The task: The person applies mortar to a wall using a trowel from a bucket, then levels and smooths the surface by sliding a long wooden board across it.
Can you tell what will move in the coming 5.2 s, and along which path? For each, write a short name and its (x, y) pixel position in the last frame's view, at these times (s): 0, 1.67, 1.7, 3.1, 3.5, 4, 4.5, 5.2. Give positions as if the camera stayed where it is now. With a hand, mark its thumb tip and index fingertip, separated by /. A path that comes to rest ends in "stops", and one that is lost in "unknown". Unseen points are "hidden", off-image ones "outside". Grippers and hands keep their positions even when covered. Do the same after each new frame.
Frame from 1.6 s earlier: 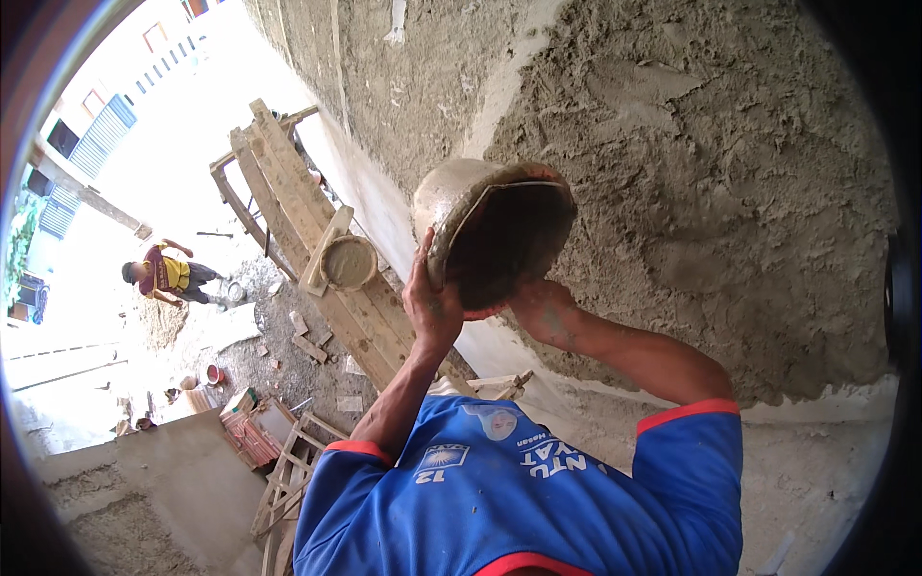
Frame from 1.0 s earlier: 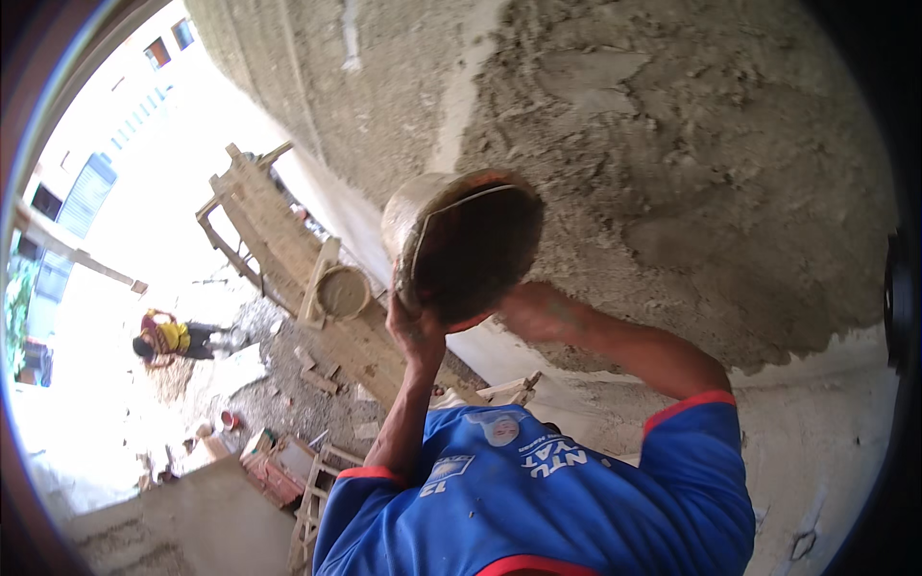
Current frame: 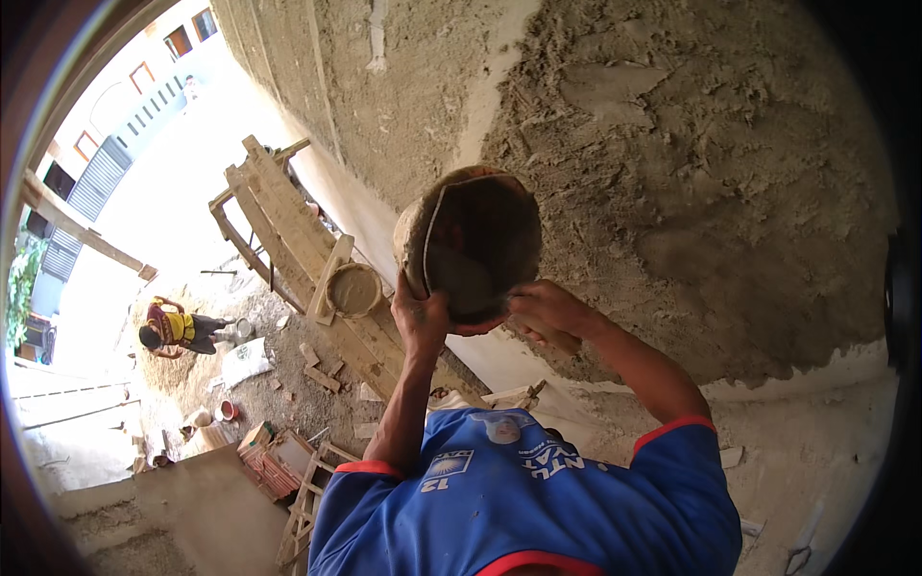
mortar-stained bucket with wire handle: (470, 248) (415, 274) (417, 275) (354, 356) (370, 371) (369, 460) (343, 446) (329, 407)
steel trowel with wooden handle: (521, 320) (534, 272) (528, 258) (748, 166) (614, 333) (520, 375) (483, 355) (496, 348)
left hand: (436, 292)/(415, 258) (403, 323)/(386, 302) (404, 324)/(387, 303) (351, 391)/(350, 389) (377, 402)/(377, 404) (389, 477)/(388, 480) (367, 468)/(358, 466) (349, 437)/(347, 438)
right hand: (514, 301)/(512, 313) (585, 279)/(572, 264) (582, 266)/(569, 252) (760, 209)/(757, 188) (623, 340)/(616, 326) (547, 375)/(541, 364) (491, 359)/(496, 352) (510, 351)/(514, 342)

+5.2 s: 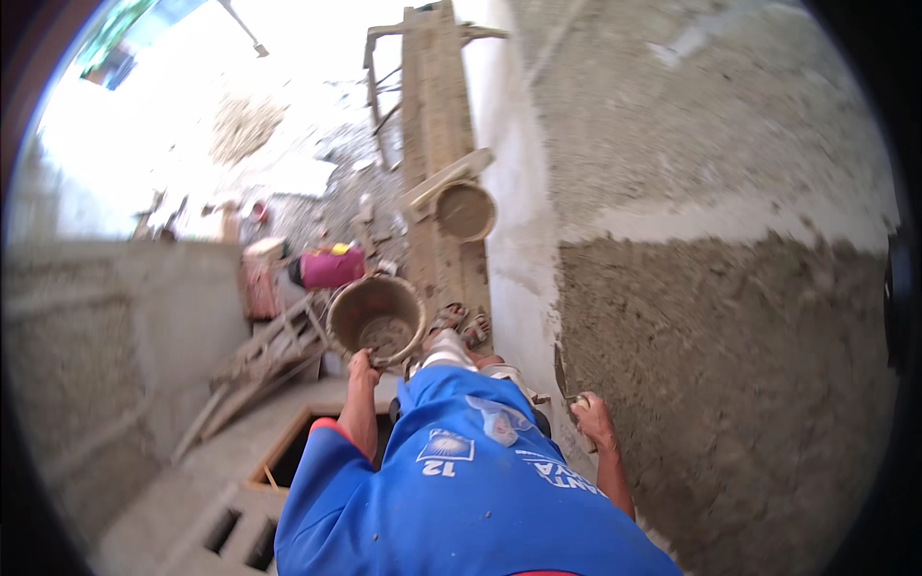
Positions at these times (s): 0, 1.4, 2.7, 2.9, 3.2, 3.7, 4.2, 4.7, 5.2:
mortar-stained bucket with wire handle: (376, 320) (287, 130) hidden hidden hidden (327, 223) stops
steel trowel with wooden handle: (565, 392) (574, 317) (543, 421) (541, 422) (549, 404) (543, 437) (569, 437) (560, 366) (480, 258)
left hand: (372, 353)/(369, 350) (283, 146)/(288, 161) (399, 289)/(393, 283) (400, 286)/(394, 281) (424, 248)/(417, 245) (435, 297)/(439, 277) (411, 326)/(409, 324) (479, 295)/(480, 291) (379, 320)/(367, 318)
right hand: (574, 406)/(580, 397) (578, 319)/(580, 316) (545, 438)/(544, 444) (539, 436)/(538, 440) (546, 426)/(549, 426) (545, 452)/(537, 461) (568, 453)/(564, 456) (557, 392)/(561, 383) (479, 266)/(478, 265)

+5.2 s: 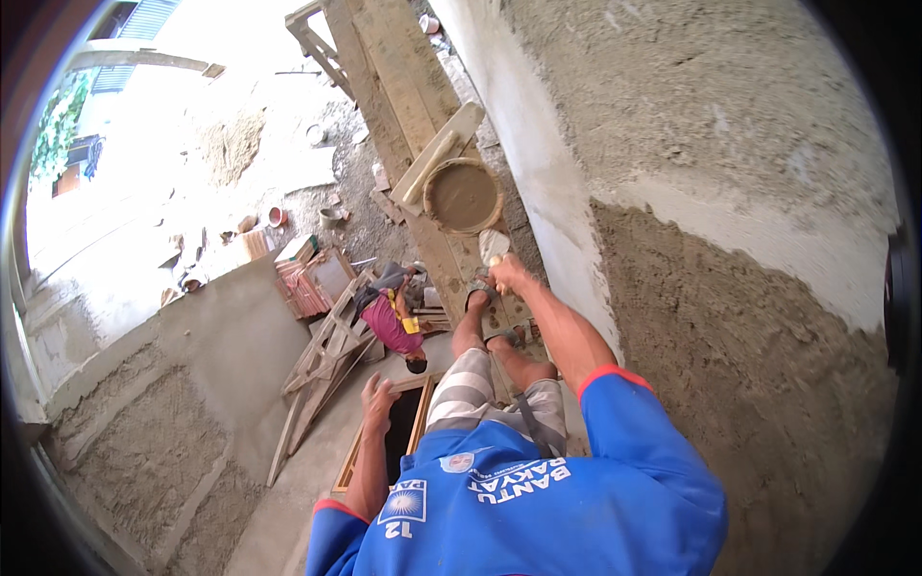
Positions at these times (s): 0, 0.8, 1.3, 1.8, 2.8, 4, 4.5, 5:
steel trowel with wooden handle: (494, 253) (458, 209) (458, 209) (458, 209) (458, 209) hidden hidden hidden
long wooden screed board: (644, 549) (644, 549) (644, 549) (652, 548) outside (596, 314) (586, 266) (586, 260)
left hand: (390, 382)/(381, 374) (383, 305)/(379, 293) (460, 297)/(448, 273) (452, 318)/(433, 279) (568, 399)/(573, 374) (552, 180)/(555, 191) (552, 152)/(554, 161) (553, 138)/(555, 147)
right hand: (491, 276)/(491, 270) (583, 401)/(575, 401) (570, 503)/(571, 507) (630, 508)/(627, 515) (625, 566)/(626, 562) (593, 348)/(588, 343) (593, 312)/(589, 305) (595, 305)/(591, 298)

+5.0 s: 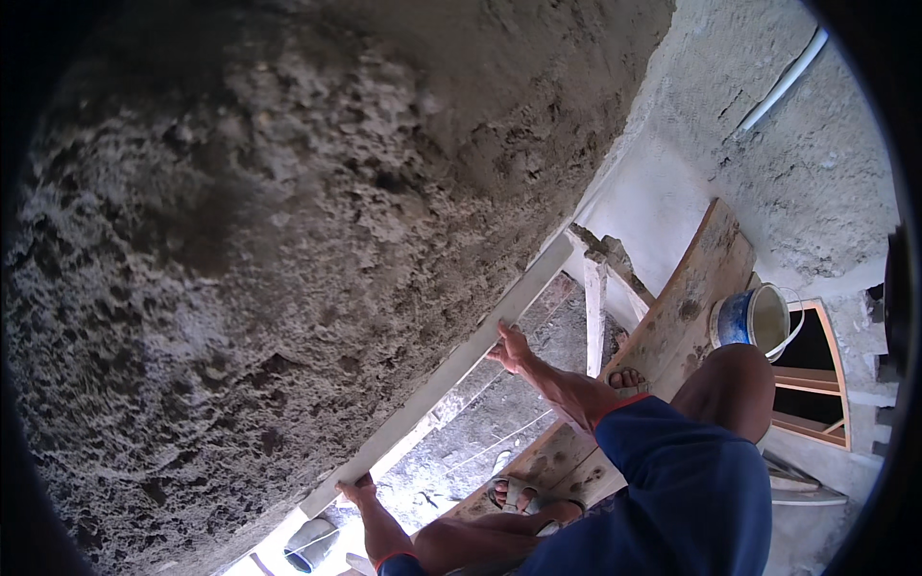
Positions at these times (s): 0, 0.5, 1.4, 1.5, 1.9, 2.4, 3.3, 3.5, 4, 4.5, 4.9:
long wooden screed board: (444, 377) (490, 333) (480, 330) (483, 332) (444, 373) (487, 325) (431, 369) (454, 343) (449, 354) (480, 395) (487, 387)
left hand: (331, 485)/(343, 470) (360, 453)/(369, 422) (348, 454)/(359, 427) (352, 452)/(365, 425) (317, 483)/(325, 467) (344, 453)/(353, 431) (302, 488)/(308, 474) (312, 478)/(316, 459) (332, 470)/(343, 442) (373, 484)/(384, 467) (393, 463)/(406, 461)
right hand: (500, 319)/(497, 320) (570, 235)/(565, 235) (587, 207)/(574, 211) (594, 201)/(580, 204) (512, 298)/(511, 301) (597, 188)/(584, 194) (506, 293)/(508, 289) (564, 224)/(557, 225) (627, 154)/(610, 149) (602, 268)/(589, 258) (557, 292)/(559, 291)

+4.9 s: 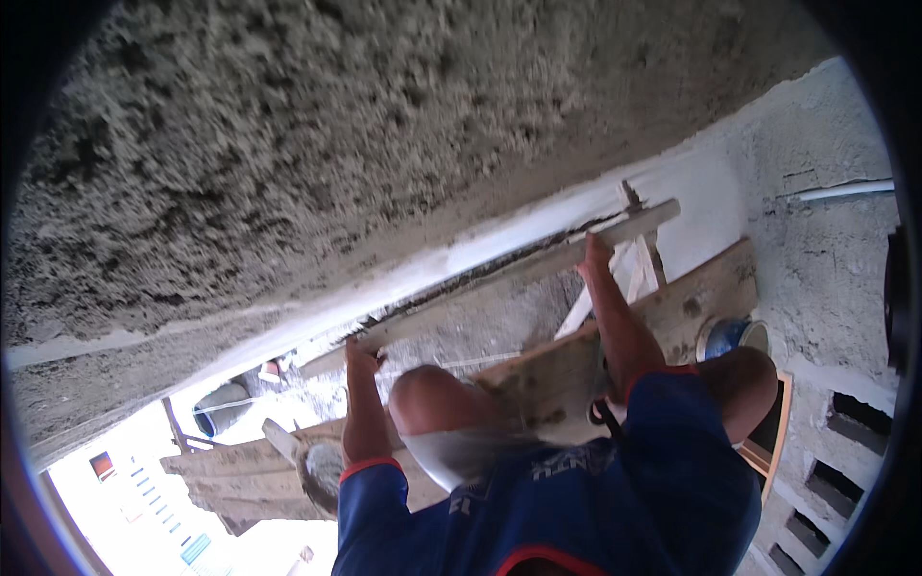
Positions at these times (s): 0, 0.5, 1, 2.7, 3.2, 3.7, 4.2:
long wooden screed board: (487, 285) (466, 266) (432, 262) (491, 197) (548, 161) (489, 185) (562, 162)
left hand: (353, 332)/(366, 335) (301, 336)/(308, 327) (272, 333)/(284, 320) (214, 332)/(226, 309) (232, 315)/(243, 288) (212, 329)/(224, 310) (229, 312)/(240, 285)
right hand: (589, 229)/(587, 231) (582, 225)/(585, 224) (540, 214)/(530, 216) (657, 147)/(649, 149) (720, 123)/(703, 111) (640, 144)/(634, 160) (748, 113)/(733, 102)

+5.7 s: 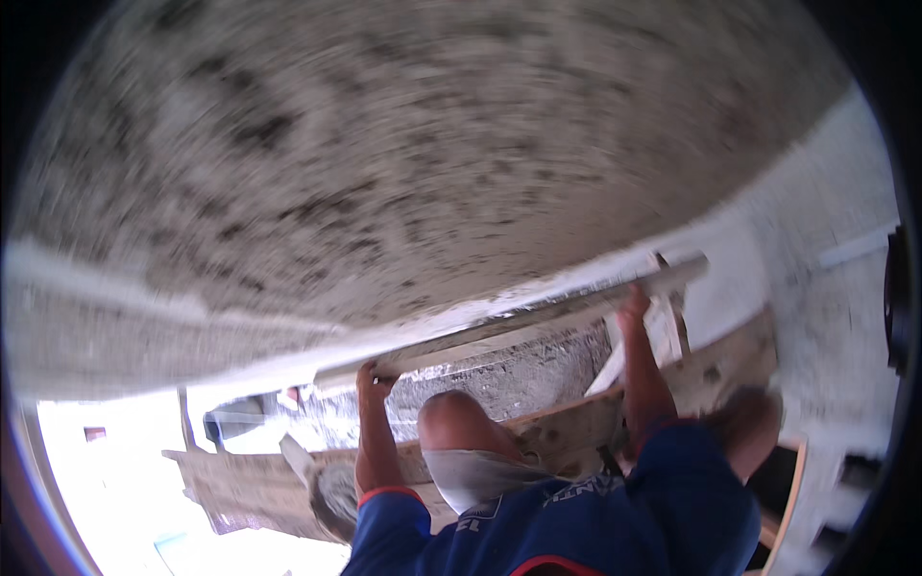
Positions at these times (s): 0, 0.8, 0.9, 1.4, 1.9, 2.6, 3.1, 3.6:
long wooden screed board: (507, 325) (473, 283) (476, 268) (553, 233) (593, 218) (622, 193) (637, 186) (613, 185)
left hand: (370, 359)/(379, 358) (318, 331)/(325, 323) (312, 321)/(322, 313) (246, 332)/(258, 311) (281, 310)/(297, 284) (259, 318)/(272, 297) (277, 310)/(292, 283) (239, 326)/(251, 308)
right hand: (624, 283)/(631, 283) (711, 217)/(703, 208) (746, 196)/(739, 187) (701, 192)/(701, 207) (795, 150)/(777, 142) (779, 162)/(765, 159) (802, 138)/(788, 141) (777, 149)/(760, 154)

